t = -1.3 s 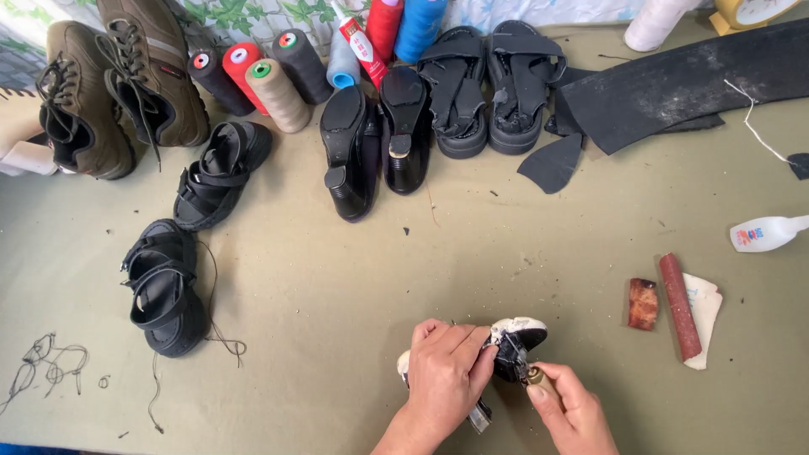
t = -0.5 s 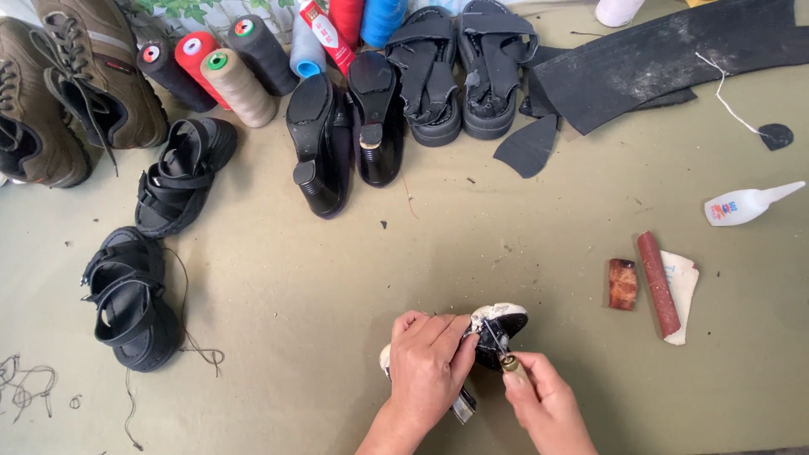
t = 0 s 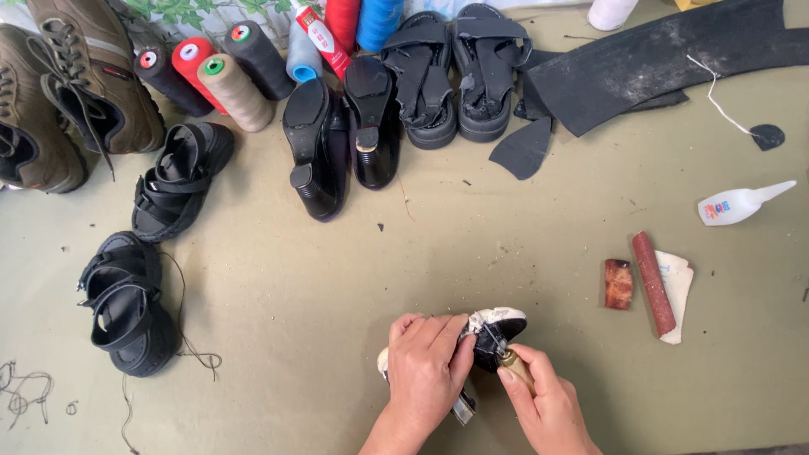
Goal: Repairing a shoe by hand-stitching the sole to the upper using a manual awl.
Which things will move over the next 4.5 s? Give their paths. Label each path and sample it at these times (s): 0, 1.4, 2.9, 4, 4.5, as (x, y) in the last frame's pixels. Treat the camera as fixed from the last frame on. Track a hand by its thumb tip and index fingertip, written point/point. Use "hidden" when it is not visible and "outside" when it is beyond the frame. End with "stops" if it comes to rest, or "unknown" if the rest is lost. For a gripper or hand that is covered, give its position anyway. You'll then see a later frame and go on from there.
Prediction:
small black sandal with white sole: (480, 345) (481, 337) (451, 373) (441, 361) (441, 361)
wooden-handled awl: (508, 358) (497, 350) (493, 360) stops
black stitching thread: hidden hidden hidden (444, 306) (463, 288)
left hand: (467, 328)/(465, 323) (456, 321)/(479, 309) (481, 321)/(488, 324) (443, 304)/(445, 306) (462, 280)/(466, 282)
right hand: (507, 375)/(510, 354) (496, 360)/(500, 362) (491, 373)/(498, 371) stops

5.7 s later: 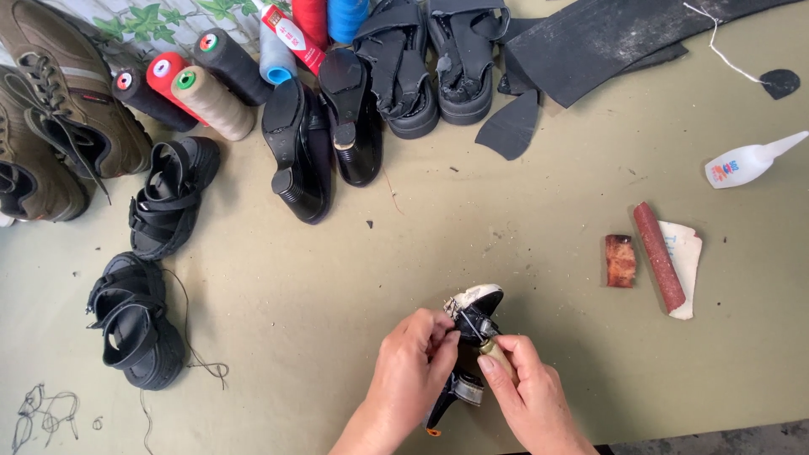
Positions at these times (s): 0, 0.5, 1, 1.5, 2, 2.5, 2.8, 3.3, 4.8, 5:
wooden-handled awl: (488, 348) (495, 345) (496, 348) (496, 352) (502, 359) (505, 375) (512, 375) (519, 369) (528, 368) (529, 368)
left hand: (451, 338)/(446, 335) (460, 320)/(449, 308) (457, 310)/(455, 306) (457, 309)/(456, 313) (461, 310)/(456, 321) (460, 313)/(456, 323) stops
right hand: (487, 362)/(492, 359) (495, 363)/(508, 337) (503, 359)/(492, 359) (504, 359)/(495, 364) (505, 377)/(509, 360) (517, 387)/(501, 385) (512, 395)/(519, 375) (528, 392)/(530, 368) (543, 393)/(544, 371) (546, 391)/(545, 370)

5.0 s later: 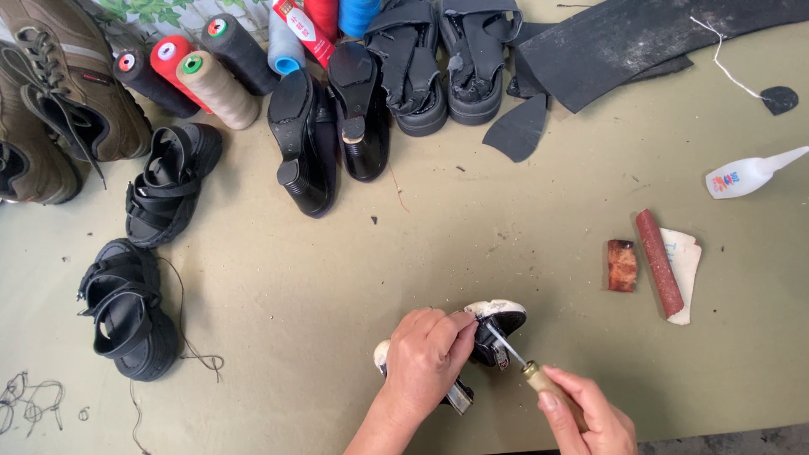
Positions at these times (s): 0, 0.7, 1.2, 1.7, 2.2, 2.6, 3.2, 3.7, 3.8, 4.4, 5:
small black sandal with white sole: (475, 346) (477, 346) (476, 348) (480, 348) (464, 350) (467, 355) (470, 362) (473, 355) (472, 355) (479, 357) (481, 357)
wooden-handled awl: (531, 369) (529, 368) (535, 368) (558, 372) (531, 296) (535, 309) (538, 322) (542, 339) (542, 338) (539, 400) (534, 395)
black stitching thread: hidden hidden hidden hidden (463, 322) (475, 325) (492, 316) (507, 329) (509, 330) (494, 316) (492, 312)
left hand: (467, 316)/(464, 323) (469, 319)/(466, 323) (469, 320)/(466, 324) (469, 320)/(466, 324) (449, 325)/(461, 320) (459, 310)/(478, 298) (471, 319)/(473, 289) (507, 344)/(508, 334) (506, 343)/(509, 336) (474, 320)/(487, 320) (475, 321)/(485, 314)
right hand: (547, 393)/(547, 372) (546, 394)/(542, 371) (555, 394)/(542, 377) (584, 394)/(570, 367) (513, 319)/(508, 303) (514, 329)/(509, 316) (514, 342)/(513, 327) (521, 355)/(519, 337) (522, 354)/(519, 336) (553, 424)/(542, 381) (549, 419)/(532, 377)

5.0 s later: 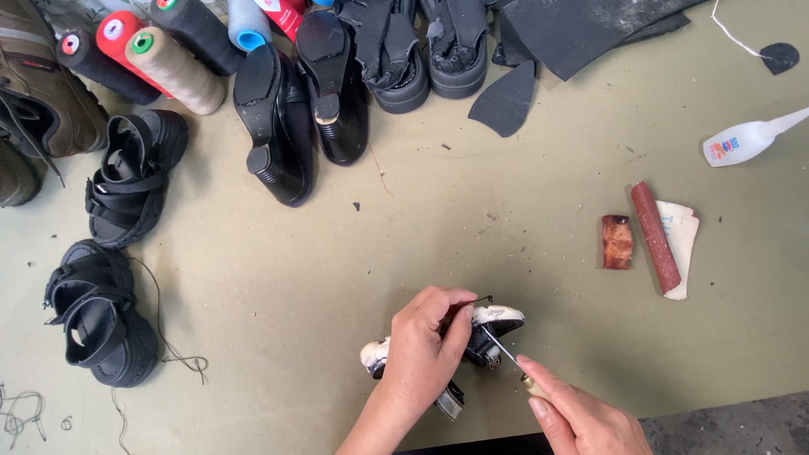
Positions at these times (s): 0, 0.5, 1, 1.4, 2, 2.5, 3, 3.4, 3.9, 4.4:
small black sandal with white sole: (473, 346) (471, 337) (471, 335) (473, 334) (467, 333) (469, 330) (468, 327) (459, 329) (465, 329) (474, 331)
wooden-handled awl: (528, 379) (517, 375) (519, 377) (520, 376) (514, 368) (515, 372) (514, 371) (520, 375) stops
left hand: (465, 309)/(475, 300) (464, 322)/(461, 303) (462, 318)/(461, 306) (464, 318)/(462, 308) (454, 320)/(460, 303) (461, 331)/(462, 303) (456, 322)/(463, 297) (470, 334)/(459, 299) (460, 326)/(461, 305) (463, 322)/(463, 307)
right hand: (544, 402)/(526, 361) (527, 394)/(516, 357) (528, 396)/(519, 365) (531, 394)/(523, 360) (520, 386)/(511, 356) (521, 390)/(510, 358) (523, 387)/(512, 358) (530, 393)/(518, 367) (532, 401)/(521, 373) (526, 397)/(523, 364)

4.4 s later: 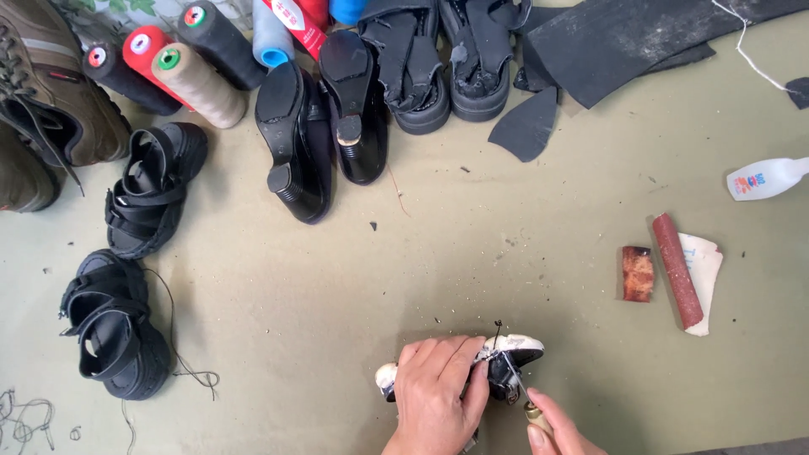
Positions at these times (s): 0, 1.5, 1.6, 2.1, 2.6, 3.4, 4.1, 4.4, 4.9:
small black sandal with white sole: (493, 367) (487, 366) (487, 363) (487, 364) (486, 364) (488, 368) (458, 377) stops
wooden-handled awl: (532, 408) (522, 386) (520, 387) (518, 381) (516, 381) (512, 373) (517, 383) stops
black stitching thread: (497, 330) (497, 330) (497, 330) (497, 330) (497, 330) (497, 330) (489, 337) (489, 346) (498, 347)
left hand: (481, 357)/(482, 341) (473, 346)/(478, 339) (474, 347)/(477, 337) (474, 343)/(479, 336) (473, 344)/(478, 337) (474, 350)/(479, 340) (459, 330)/(506, 330) (481, 340)/(489, 351) (488, 329)/(503, 337)
right hand: (537, 428)/(535, 393) (526, 405)/(520, 370) (525, 403)/(518, 370) (521, 399)/(514, 364) (517, 401)/(512, 366) (516, 393)/(507, 358) (515, 405)/(519, 366) stops

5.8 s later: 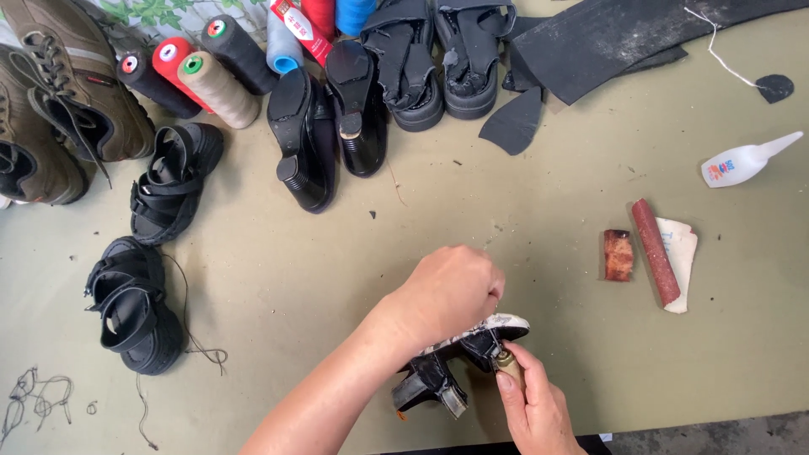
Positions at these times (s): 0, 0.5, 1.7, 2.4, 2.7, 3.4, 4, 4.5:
small black sandal with white sole: (458, 354) (465, 347) (462, 335) (481, 329) (484, 328) stops
wooden-handled awl: (504, 359) (502, 353) (503, 346) (503, 340) (507, 343) (508, 352) (506, 361) (503, 371)
left hand: (466, 295)/(471, 310) (469, 308)/(466, 321) (471, 318)/(469, 325) (472, 304)/(469, 292) (478, 303)/(473, 290) (476, 306)/(475, 297) stops
right hand: (506, 379)/(509, 346) (506, 370)/(507, 337) (504, 363)/(501, 334) (503, 355)/(499, 318) (510, 359)/(505, 320) (509, 372)/(505, 334) (510, 378)/(502, 337) (508, 387)/(500, 345)

